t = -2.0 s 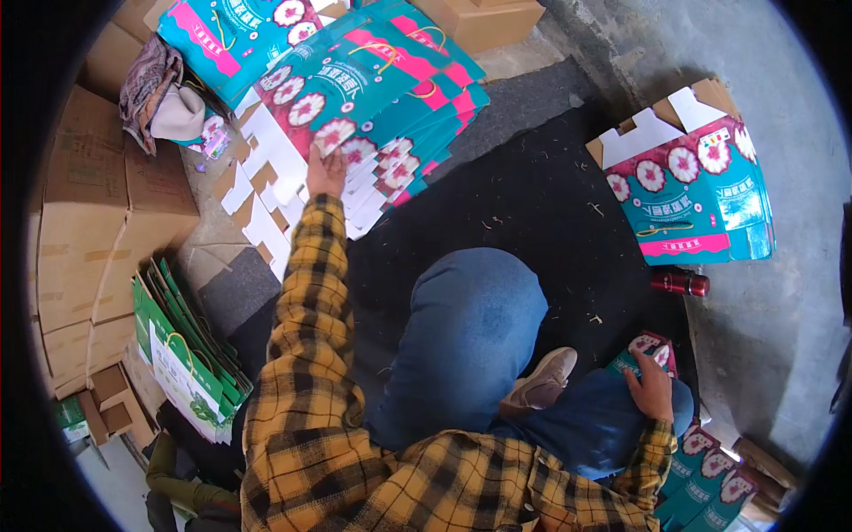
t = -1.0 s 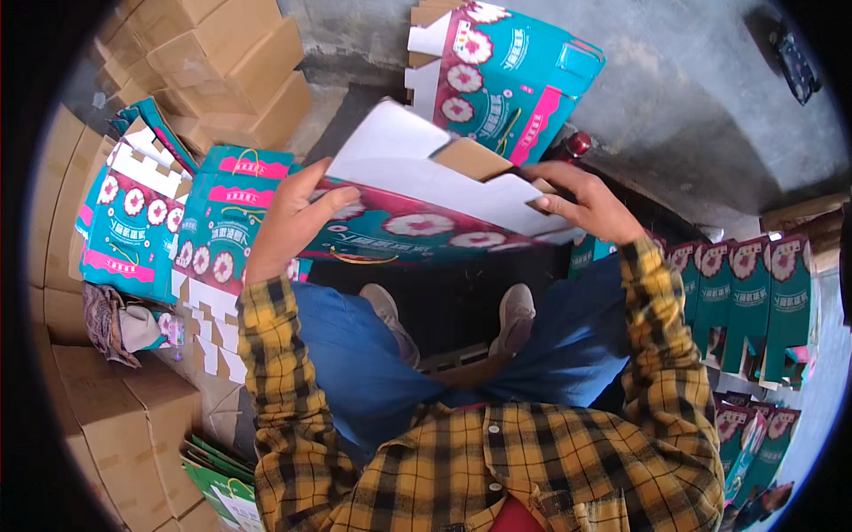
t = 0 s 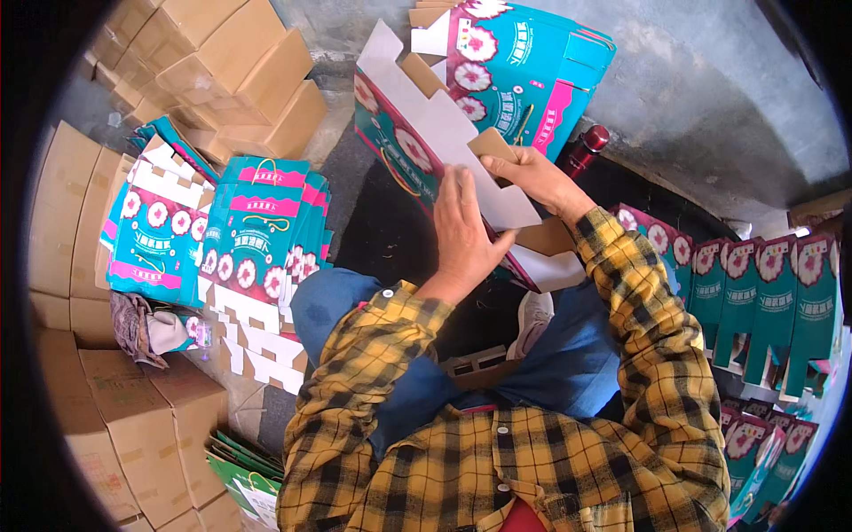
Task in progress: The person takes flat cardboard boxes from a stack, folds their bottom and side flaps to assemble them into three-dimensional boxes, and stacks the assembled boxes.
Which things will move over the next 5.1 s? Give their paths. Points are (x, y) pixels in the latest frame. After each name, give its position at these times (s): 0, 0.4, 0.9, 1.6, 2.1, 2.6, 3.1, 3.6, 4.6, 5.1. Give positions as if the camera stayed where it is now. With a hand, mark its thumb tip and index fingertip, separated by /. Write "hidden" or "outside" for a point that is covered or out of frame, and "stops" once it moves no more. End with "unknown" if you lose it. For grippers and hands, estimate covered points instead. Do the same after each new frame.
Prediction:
teal and pink cardboard gift box: (446, 157) (473, 197) (510, 185) (512, 192) (507, 191) (475, 213) (471, 207) (471, 213) (488, 226) (488, 226)
left hand: (512, 221)/(464, 164) (477, 218)/(447, 165) (444, 258)/(467, 210) (482, 301)/(487, 263) (534, 281)/(531, 247) (435, 286)/(436, 265) (453, 258)/(438, 228) (466, 271)/(452, 239) unknown
right hand: (483, 153)/(478, 166) (484, 162)/(473, 172) (558, 129)/(552, 139) (549, 134)/(546, 143) (547, 139)/(550, 131) (549, 134)/(529, 156) (515, 231)/(503, 188) (517, 231)/(503, 201) unknown

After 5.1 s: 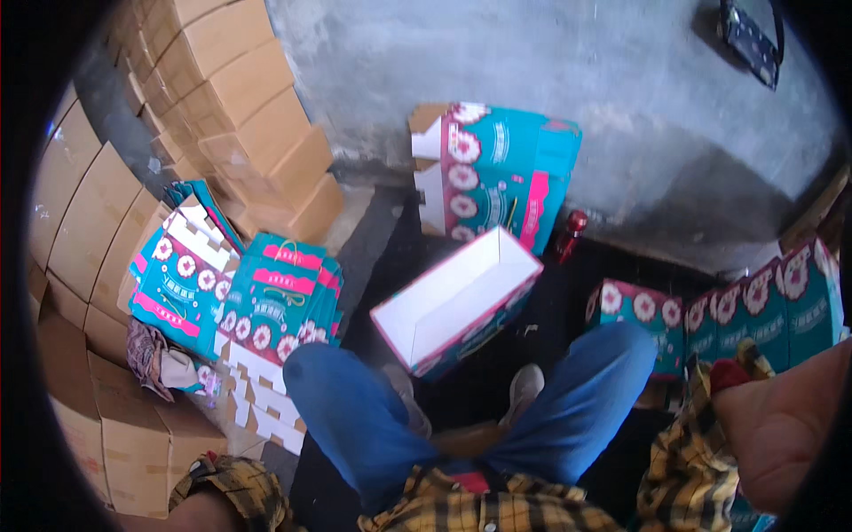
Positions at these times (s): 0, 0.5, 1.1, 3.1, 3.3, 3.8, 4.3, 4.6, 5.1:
teal and pink cardboard gift box: (457, 302) (457, 302) (455, 306) (467, 308) (467, 311) (468, 314) stops

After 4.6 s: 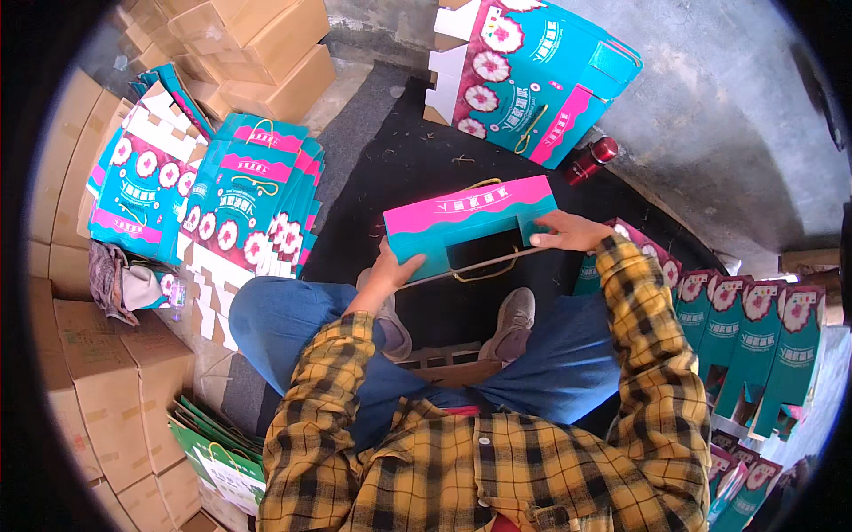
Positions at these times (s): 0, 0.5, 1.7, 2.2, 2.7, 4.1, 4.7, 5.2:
teal and pink cardboard gift box: (471, 230) (464, 230) (648, 264) (661, 267) (663, 264) (663, 256) stops
teal and pink cardboard gift box: (234, 209) (234, 209) (234, 209) (234, 209) (234, 209) (216, 217) (233, 162) (476, 147)
left hand: (416, 258)/(391, 232) (380, 233)/(384, 244) (596, 296)/(600, 267) (582, 284)/(584, 262) (508, 352)/(522, 306) (221, 257)/(231, 255) (202, 218)/(192, 213) (420, 97)/(414, 75)
right hand: (532, 228)/(533, 215) (522, 214)/(543, 194) (690, 325)/(677, 326) (625, 262)/(652, 244) (625, 255)/(647, 239) (524, 236)/(514, 210) (517, 216)/(505, 178) (580, 165)/(565, 159)

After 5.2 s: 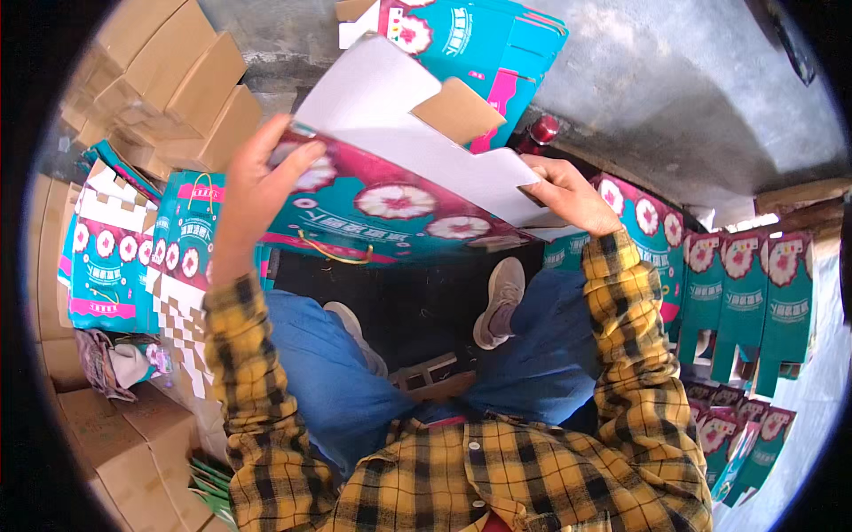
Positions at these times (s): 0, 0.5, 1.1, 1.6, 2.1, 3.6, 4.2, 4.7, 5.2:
teal and pink cardboard gift box: (399, 173) (445, 148) (451, 189) (479, 206) (479, 206) (473, 190) (487, 190) (491, 195) (495, 198)
left hand: (318, 143)/(311, 118) (482, 258)/(457, 179) (480, 242)/(434, 169) (409, 249)/(414, 204) (447, 297)/(459, 240) (229, 269)/(231, 258) (219, 367)/(217, 377) (203, 359)/(221, 359) (200, 354)/(209, 344)
right hand: (515, 170)/(500, 164) (508, 145)/(495, 158) (473, 158)/(455, 172) (543, 132)/(531, 141) (537, 132)/(530, 146) (541, 131)/(531, 139) (547, 129)/(538, 132) (557, 130)/(550, 132) (570, 135)/(564, 140)

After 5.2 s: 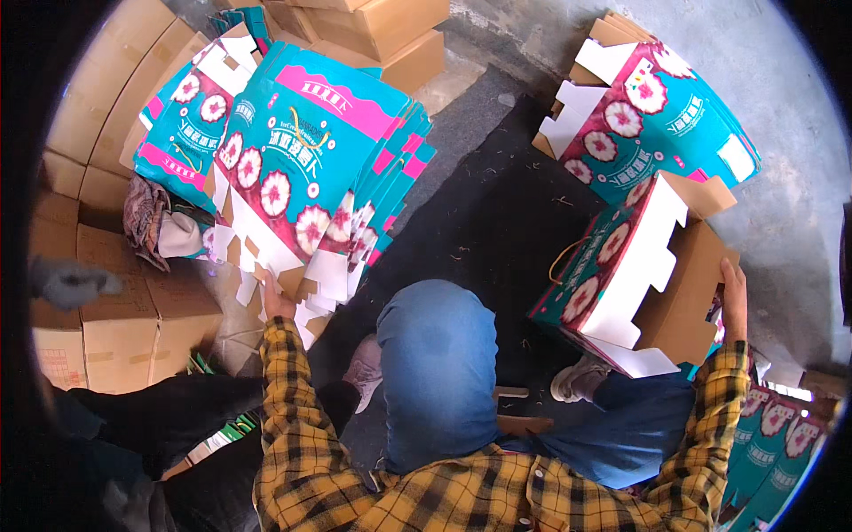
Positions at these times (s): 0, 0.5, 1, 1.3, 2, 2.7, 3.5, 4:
teal and pink cardboard gift box: (639, 273) (605, 261) (635, 273) (649, 281) (651, 277) (612, 282) (567, 268) (572, 271)
bundle of flat teal boxes: (300, 166) (228, 120) (286, 128) (300, 118) stops
left hand: (262, 269)/(276, 263) (231, 204)/(222, 199) (283, 205)/(288, 210) (308, 186)/(337, 156) (623, 355)/(638, 326) (550, 331)/(571, 314) (545, 311)/(549, 272) (540, 300)/(540, 258)
right hand: (726, 256)/(716, 255) (698, 237)/(688, 236) (723, 252)/(713, 252) (721, 262)/(714, 260) (709, 249)/(697, 249) (721, 252)/(682, 256) (609, 310)/(616, 266) (624, 295)/(628, 276)

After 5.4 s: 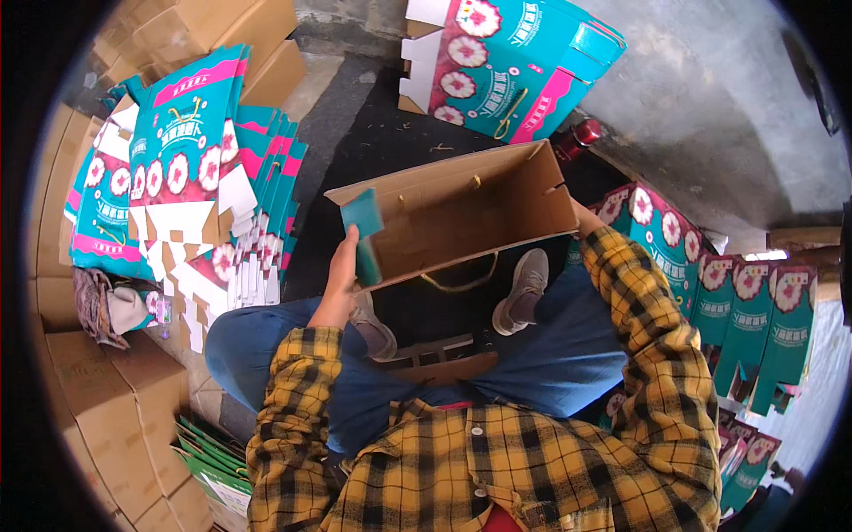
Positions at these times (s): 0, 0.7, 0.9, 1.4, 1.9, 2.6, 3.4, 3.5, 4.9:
teal and pink cardboard gift box: (455, 217) (454, 233) (453, 234) (447, 238) (453, 242) (457, 238) (701, 261) (692, 268) (684, 281)
left hand: (348, 223)/(370, 227) (399, 246)/(379, 246) (397, 245)/(381, 247) (362, 233)/(373, 237) (392, 261)/(356, 229) (389, 247)/(388, 245) (640, 292)/(640, 243) (639, 300)/(638, 253) (370, 288)/(360, 249)
right hand: (539, 187)/(523, 185) (521, 169)/(519, 189) (545, 152)/(530, 181) (512, 222)/(521, 172) (536, 189)/(550, 192) (512, 210)/(513, 208) (730, 331)/(726, 314) (723, 337)/(719, 324) (535, 247)/(525, 223)

